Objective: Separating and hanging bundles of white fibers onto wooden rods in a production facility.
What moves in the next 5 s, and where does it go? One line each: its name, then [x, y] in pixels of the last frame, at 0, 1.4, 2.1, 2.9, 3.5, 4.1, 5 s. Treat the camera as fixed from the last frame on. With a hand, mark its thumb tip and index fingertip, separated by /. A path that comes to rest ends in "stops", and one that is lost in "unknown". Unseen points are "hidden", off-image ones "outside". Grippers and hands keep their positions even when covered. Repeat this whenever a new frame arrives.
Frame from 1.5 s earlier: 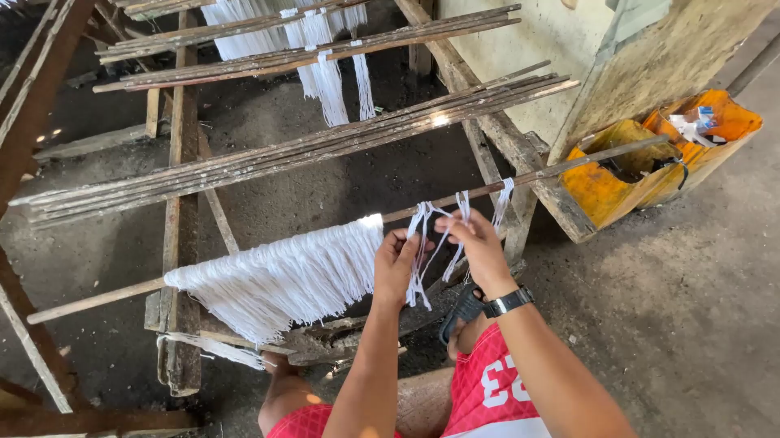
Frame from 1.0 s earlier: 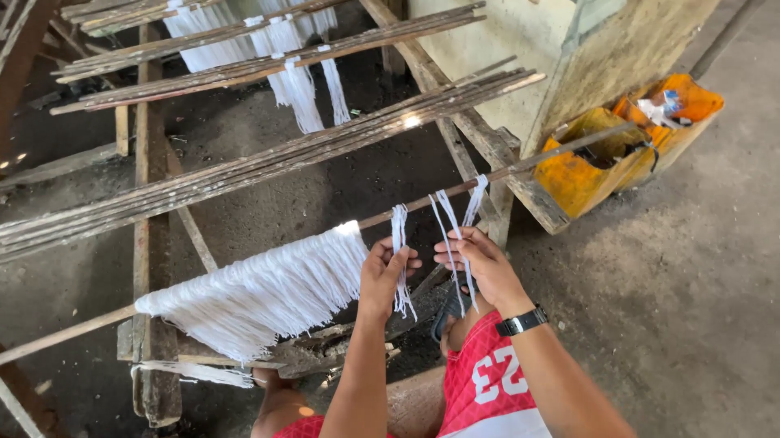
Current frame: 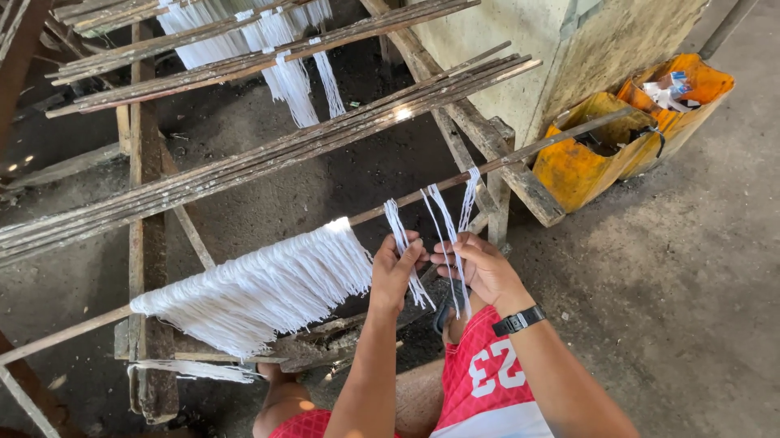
small white fiber bundle: [403, 251] [398, 253] [395, 249] [385, 256] [386, 235] stops
small white fiber bundle: [448, 246] [422, 237] [421, 230] [450, 227] [460, 232] [457, 234] [451, 236]
left hand: [417, 241]/[416, 236] [403, 246]/[402, 243] [406, 246]/[405, 249] [383, 239]/[383, 239] [426, 268]/[422, 258] [449, 229]/[449, 235] [444, 234]/[442, 228]
right hand: [452, 244]/[453, 243] [399, 238]/[400, 231] [399, 233]/[400, 232] [446, 209]/[443, 210] [466, 230]/[462, 226] [467, 236]/[467, 235] [469, 235]/[466, 238]

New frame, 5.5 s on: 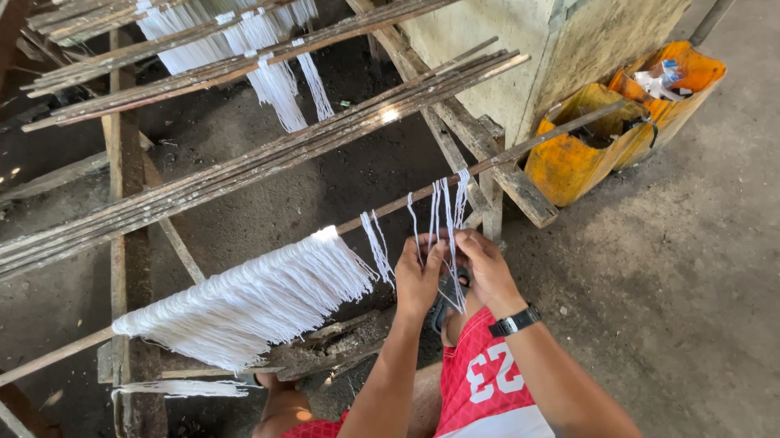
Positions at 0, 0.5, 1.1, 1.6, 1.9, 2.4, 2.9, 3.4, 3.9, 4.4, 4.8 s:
small white fiber bundle: [377, 246] [377, 246] [377, 246] [375, 245] [383, 262] [382, 255] [402, 266] [407, 261] [403, 249] [408, 258] [400, 253]
small white fiber bundle: [441, 238] [440, 234] [468, 232] hidden hidden hidden hidden hidden hidden hidden hidden
left hand: [439, 244]/[434, 242] [452, 277]/[449, 278] [409, 285]/[408, 274] [364, 243]/[366, 235] [371, 237]/[374, 239] [351, 251]/[358, 253] [377, 265]/[369, 248] [397, 277]/[405, 279] [368, 246]/[375, 245] [381, 259]/[392, 257] [376, 261]/[384, 262]
right hand: [457, 230]/[452, 237] [452, 223]/[426, 217] [481, 191]/[473, 191] [379, 240]/[379, 224] [373, 233]/[370, 231] [378, 225]/[377, 229] [398, 249]/[388, 247] [399, 257]/[398, 259] [422, 237]/[414, 237] [406, 252]/[401, 241] [394, 252]/[394, 250]

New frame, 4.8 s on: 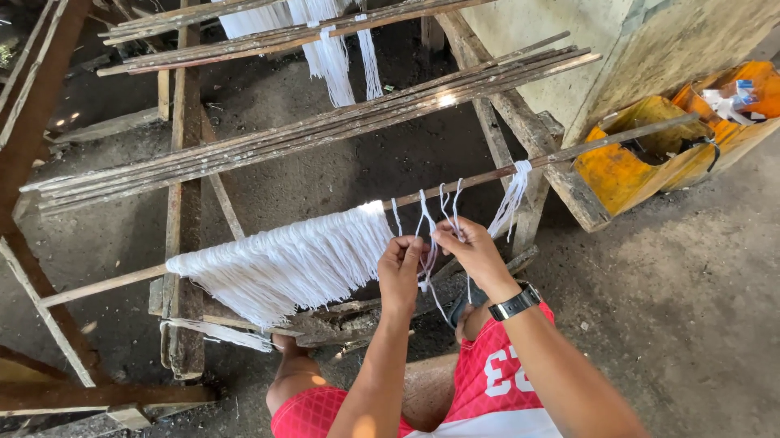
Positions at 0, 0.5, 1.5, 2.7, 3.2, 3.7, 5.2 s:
left hand: [416, 241]/[424, 243] [428, 249]/[448, 247] [437, 271]/[446, 282] [425, 257]/[427, 259] [427, 259]/[428, 264] [434, 271]/[433, 272] [426, 270]/[439, 279]
right hand: [435, 235]/[435, 233] [429, 241]/[428, 239] [425, 252]/[422, 250] [427, 250]/[424, 247] [441, 245]/[436, 246] [429, 257]/[427, 248] [447, 263]/[440, 265]

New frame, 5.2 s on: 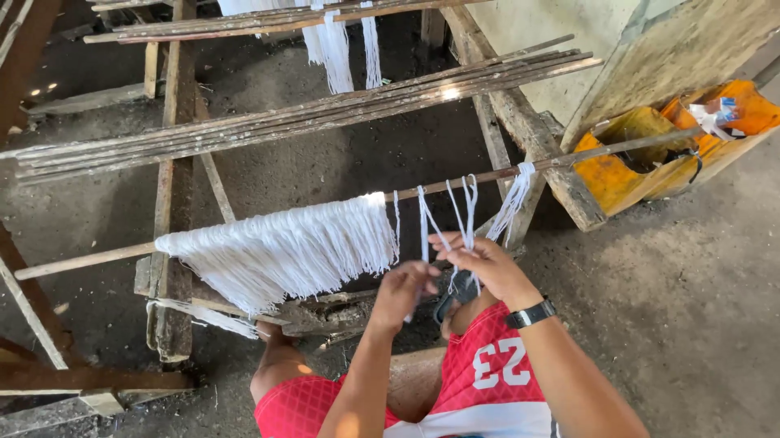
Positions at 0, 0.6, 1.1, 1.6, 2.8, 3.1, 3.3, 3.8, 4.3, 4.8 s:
small white fiber bundle: [448, 234] [441, 241] [440, 239] [441, 241] [465, 241] [470, 244] [471, 243] [460, 237] stops
left hand: [421, 263]/[434, 273] [419, 235]/[420, 231] [405, 238]/[412, 243] [416, 257]/[428, 262] [402, 236]/[413, 235] [398, 232]/[405, 228] [403, 232]/[407, 229] stops
right hand: [445, 257]/[438, 259] [438, 252]/[445, 233] [452, 244]/[448, 242] [433, 261]/[435, 258] [464, 230]/[452, 221] [470, 240]/[463, 236] [468, 246]/[471, 240] [454, 234]/[449, 227] [460, 229]/[453, 231] [459, 234]/[454, 233]

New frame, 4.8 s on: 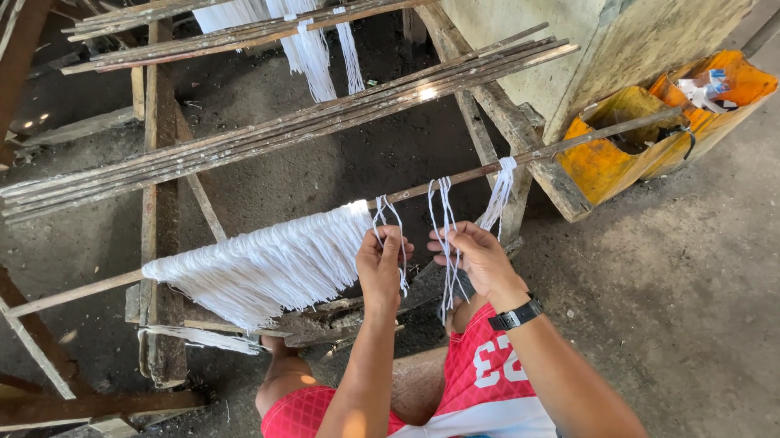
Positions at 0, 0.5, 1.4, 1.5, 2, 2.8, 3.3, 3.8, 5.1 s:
small white fiber bundle: [447, 241] [448, 238] [487, 216] [500, 207] hidden hidden hidden hidden hidden
white fiber bundle: [498, 193] [498, 193] [504, 179] [502, 194] [483, 188] [497, 186] [491, 209] [486, 204] [488, 210]
thin wooden rod: hidden hidden hidden hidden hidden [296, 115] [297, 139] [365, 248] [406, 197]
left hand: [393, 232]/[398, 234] [394, 233]/[399, 236] [370, 263]/[382, 269] [354, 292]/[361, 297] [285, 186]/[280, 181] [286, 132]/[278, 123] [209, 334]/[203, 326] [342, 393]/[360, 391] [389, 227]/[414, 232]
right hand: [446, 233]/[441, 232] [445, 239]/[451, 231] [500, 189]/[495, 192] [510, 213]/[505, 210] [475, 185]/[508, 167] [492, 185]/[519, 166] [522, 223]/[525, 198] [489, 212]/[502, 189] [493, 214]/[485, 196]

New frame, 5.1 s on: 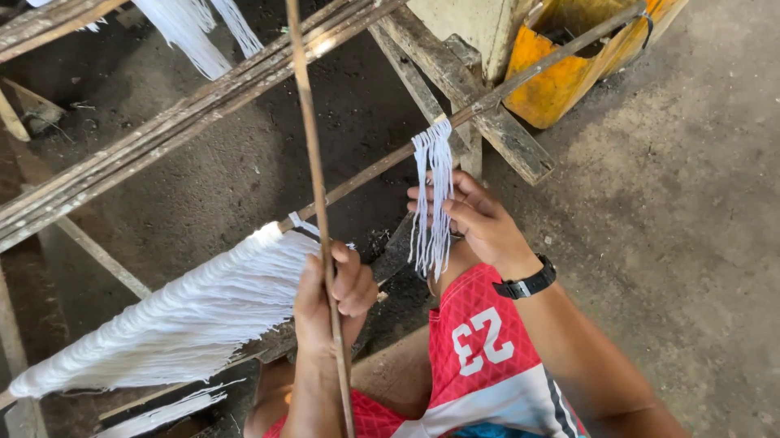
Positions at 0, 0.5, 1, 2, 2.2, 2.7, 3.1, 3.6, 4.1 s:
white fiber bundle: [433, 197] [443, 184] [446, 181] [429, 176] [429, 177] [430, 177] [432, 178] [434, 179] [428, 179]
thin wooden rod: [321, 213] [391, 194] [431, 196] [467, 182] stops
left hand: [310, 258]/[342, 257] [388, 204]/[398, 193] [435, 179]/[399, 150] [406, 183]/[411, 183] [403, 184]/[411, 184] [401, 186]/[409, 187] [422, 191]/[417, 186] [424, 190]/[421, 188] [394, 213]/[365, 191]
right hand: [440, 201]/[426, 175] [442, 217]/[442, 187] [446, 204]/[452, 189] [426, 207]/[437, 185] [430, 206]/[440, 186] [431, 207]/[444, 186] [427, 211]/[440, 187] [431, 214]/[443, 190] [465, 199]/[455, 173]

